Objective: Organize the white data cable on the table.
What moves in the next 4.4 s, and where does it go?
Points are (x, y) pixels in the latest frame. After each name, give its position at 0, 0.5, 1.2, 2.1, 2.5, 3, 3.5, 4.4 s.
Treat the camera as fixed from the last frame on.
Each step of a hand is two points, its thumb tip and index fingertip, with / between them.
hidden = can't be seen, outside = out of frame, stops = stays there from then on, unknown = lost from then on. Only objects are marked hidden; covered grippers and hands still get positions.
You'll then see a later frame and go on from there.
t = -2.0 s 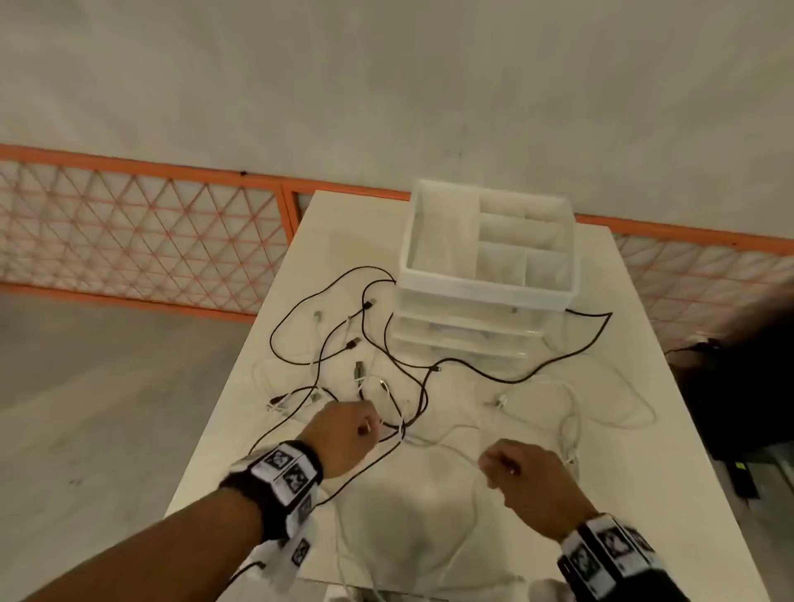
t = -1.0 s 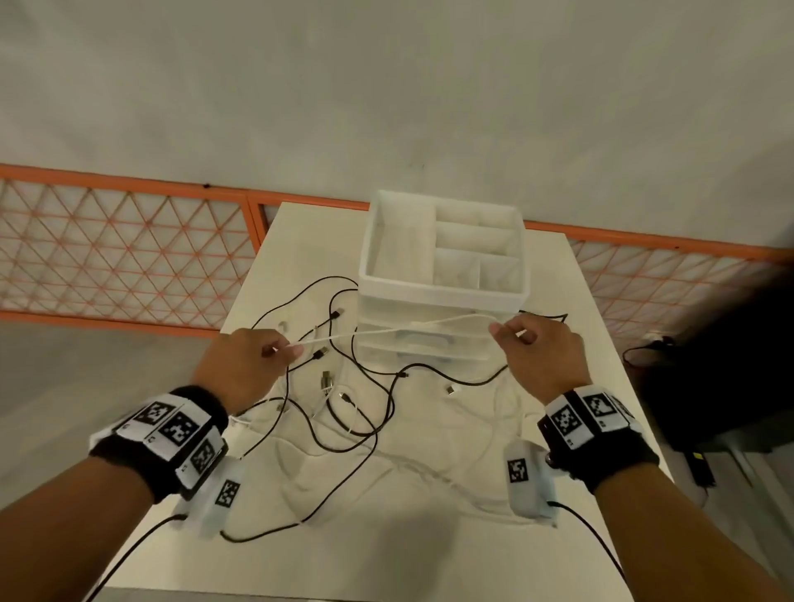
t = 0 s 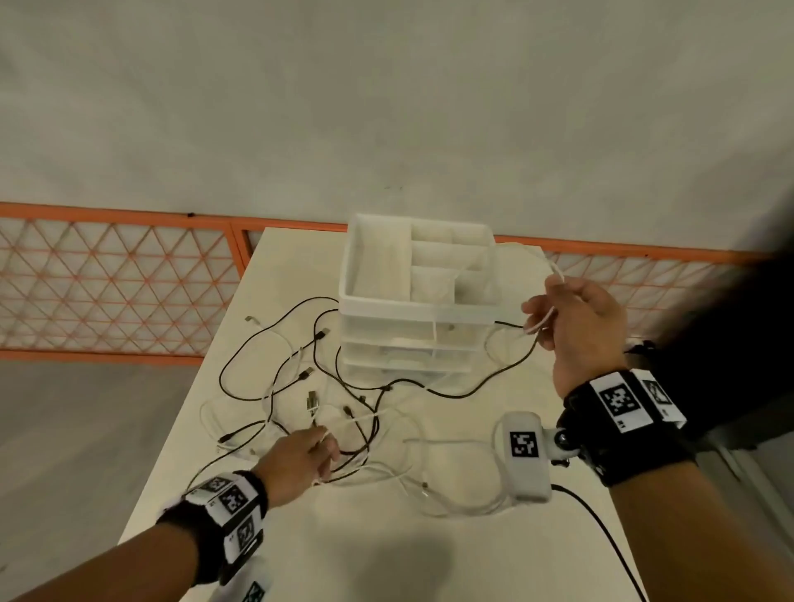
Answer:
white data cables: (459, 360) (414, 339) (426, 359) (395, 402) (367, 340) (395, 382) (410, 349) (427, 362)
left hand: (326, 443)/(334, 465) (335, 364)/(355, 372) (367, 338)/(378, 367) (328, 398)/(340, 413) (342, 400)/(346, 405) (315, 356)/(311, 381) (416, 368)/(408, 378) (329, 376)/(324, 412)
right hand: (552, 280)/(552, 286) (571, 255)/(579, 239) (476, 359)/(483, 374) (392, 480)/(385, 463) (401, 324)/(400, 332) (532, 311)/(523, 315) (428, 321)/(429, 290) (529, 282)/(528, 247)

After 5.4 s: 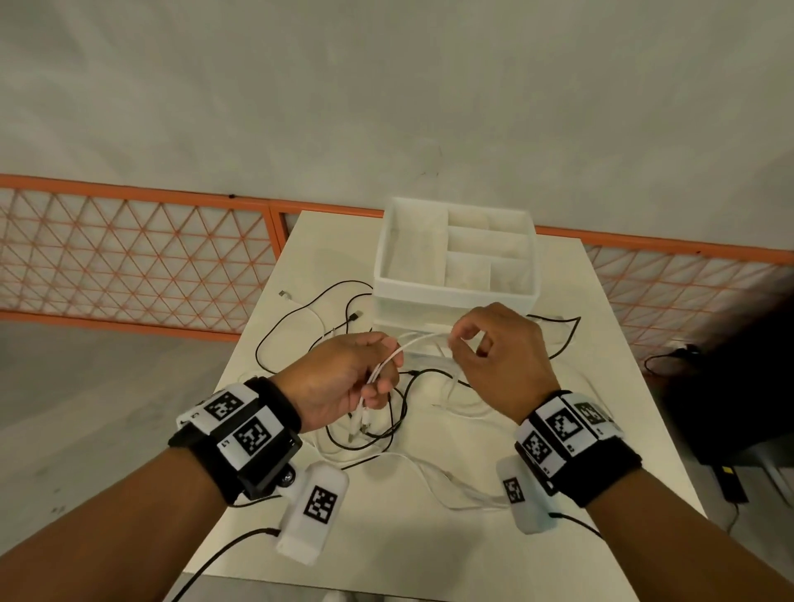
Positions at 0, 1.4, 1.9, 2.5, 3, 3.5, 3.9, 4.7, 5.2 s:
white data cables: (422, 338) (442, 374) (436, 391) (433, 389) (440, 370) (423, 379) (419, 380) (459, 350) (444, 351)
left hand: (391, 348)/(399, 364) (360, 377)/(368, 388) (434, 367)/(436, 378) (419, 389)/(425, 396) (392, 362)/(407, 368) (355, 354)/(372, 365) (348, 356)/(368, 368) (428, 342)/(426, 357) (395, 333)/(396, 343)
right hand: (454, 339)/(455, 339) (487, 430)/(479, 430) (446, 414)/(442, 412) (448, 412)/(447, 409) (472, 419)/(464, 410) (454, 401)/(459, 406) (454, 366)/(451, 389) (479, 425)/(474, 406) (480, 371)/(479, 388)

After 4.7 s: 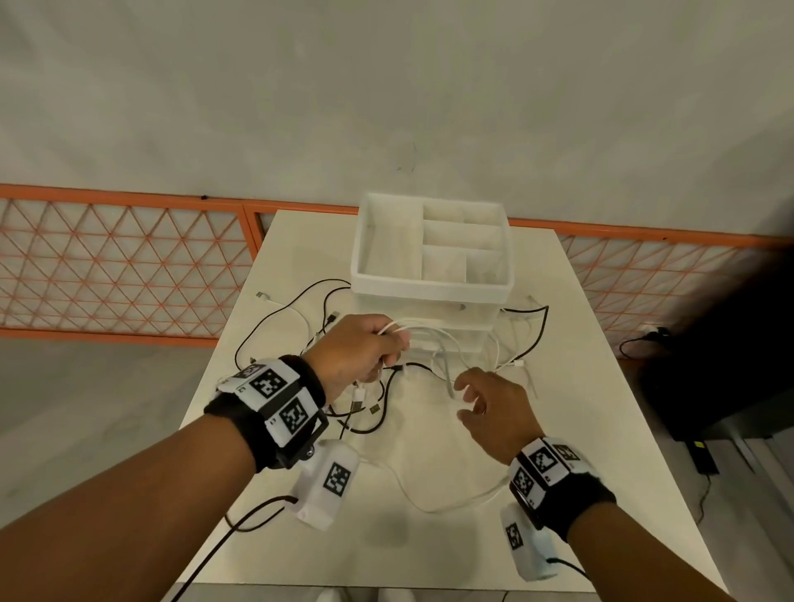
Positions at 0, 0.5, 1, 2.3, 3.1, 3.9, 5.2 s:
white data cables: (437, 341) (423, 344) (429, 367) (420, 340) (418, 333) (407, 402) (440, 331)
left hand: (406, 335)/(405, 350) (373, 328)/(375, 338) (362, 367)/(365, 376) (346, 304)/(345, 332) (383, 307)/(396, 332) (352, 379)/(358, 397) (366, 373)/(339, 384)
right hand: (461, 415)/(455, 396) (459, 361)/(459, 378) (517, 305)/(499, 296) (550, 262)/(531, 273) (440, 347)/(438, 293) (421, 475)/(428, 457) (587, 193)/(600, 189)

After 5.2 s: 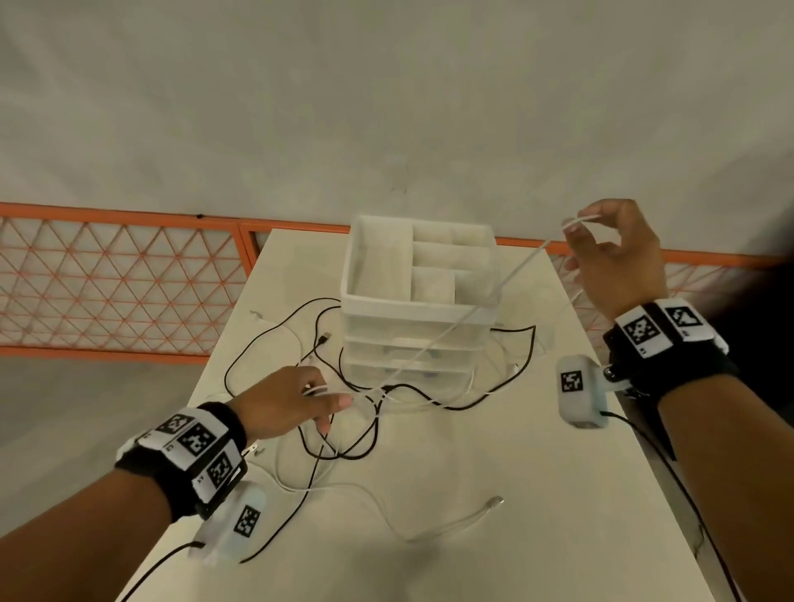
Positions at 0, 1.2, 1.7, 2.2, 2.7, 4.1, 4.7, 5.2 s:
white data cables: (428, 354) (408, 342) (422, 347) (422, 394) (390, 351) (399, 336) (386, 417) (408, 380)
left hand: (353, 395)/(327, 406) (374, 329)/(382, 360) (360, 326)/(376, 349) (344, 389)/(349, 418) (349, 347)/(369, 349) (358, 362)/(374, 349) (327, 422)/(339, 433) (365, 401)/(354, 423)
right hand: (570, 219)/(583, 215) (447, 319)/(453, 322) (444, 377)/(458, 390) (484, 383)/(490, 336) (348, 452)/(368, 437) (354, 433)/(394, 412) (408, 505)/(407, 503) (476, 327)/(460, 319)

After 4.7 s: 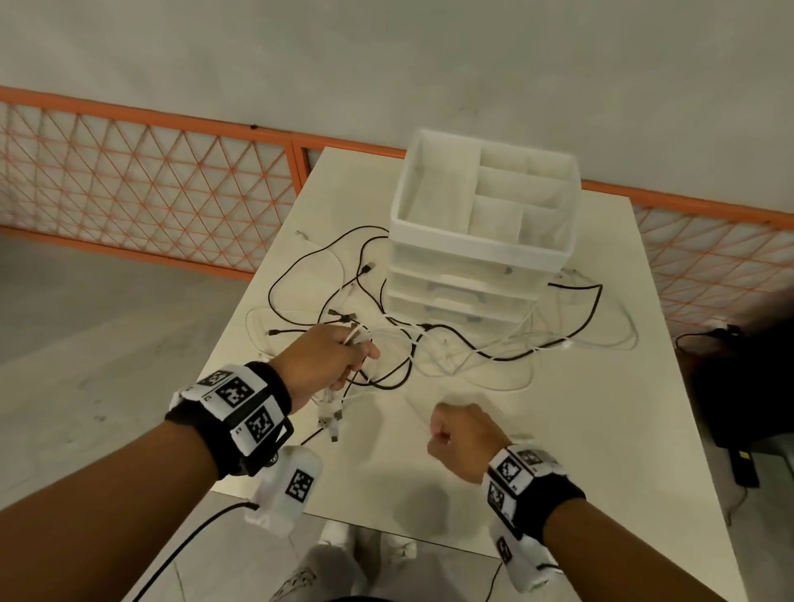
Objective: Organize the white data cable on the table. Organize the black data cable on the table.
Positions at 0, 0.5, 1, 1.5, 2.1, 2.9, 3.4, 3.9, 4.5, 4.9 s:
white data cables: (422, 354) (452, 318) (462, 311) (461, 276) (450, 293) (446, 253) (445, 248) (445, 244) (445, 270) (435, 302)
left hand: (362, 350)/(372, 362) (403, 334)/(389, 355) (374, 284)/(354, 306) (423, 259)/(410, 295) (379, 282)/(379, 306) (425, 256)/(426, 269) (405, 231)/(420, 244) (398, 213)/(418, 245) (420, 237)/(441, 285) (396, 308)/(397, 337)
right hand: (433, 441)/(433, 438) (540, 270)/(523, 259) (619, 292)/(611, 294) (498, 255)/(496, 265) (623, 216)/(618, 208) (398, 334)/(399, 345) (377, 358)/(406, 302) (380, 359)/(399, 311) (401, 329)/(434, 227) (426, 316)/(443, 311)

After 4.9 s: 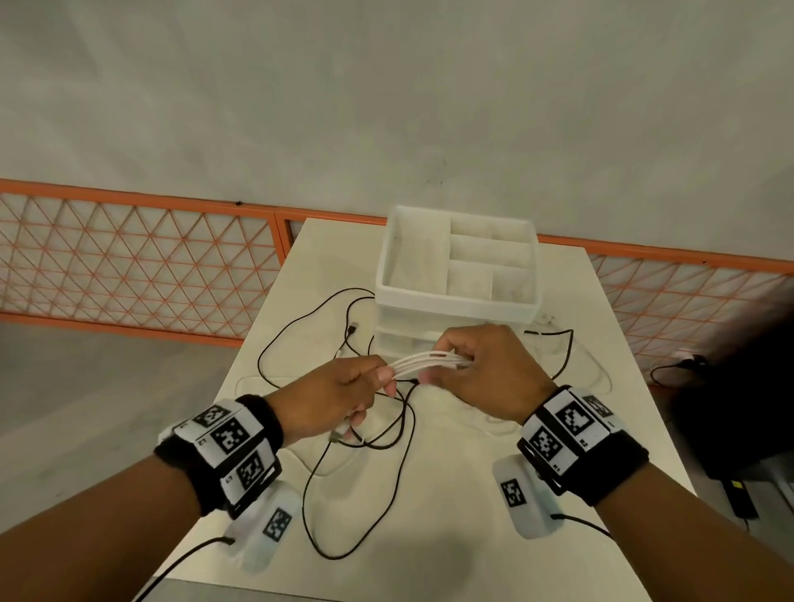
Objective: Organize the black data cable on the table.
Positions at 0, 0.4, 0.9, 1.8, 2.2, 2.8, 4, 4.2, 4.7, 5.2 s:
white data cables: (424, 360) (412, 391) (452, 397) (464, 339) (506, 346) (429, 372) (438, 374) (429, 374) (439, 372) (404, 394)
black data cable: (366, 534) (366, 534) (374, 534) (461, 461) (471, 516) (449, 495) (481, 269) (474, 344) (451, 375) (428, 404)
left hand: (389, 369)/(392, 396) (381, 379)/(393, 400) (344, 441)/(347, 456) (396, 392)/(400, 409) (386, 371)/(394, 381) (418, 301)/(427, 321) (353, 296)/(351, 335) (366, 312)/(371, 346) (389, 339)/(338, 368) (350, 390)/(343, 416)
right hand: (418, 374)/(432, 368) (394, 397)/(424, 413) (430, 394)/(439, 414) (440, 357)/(452, 349) (486, 343)/(479, 353) (405, 384)/(395, 375) (594, 271)/(588, 264) (562, 370)/(552, 327) (477, 396)/(496, 409) (445, 441)/(444, 421)

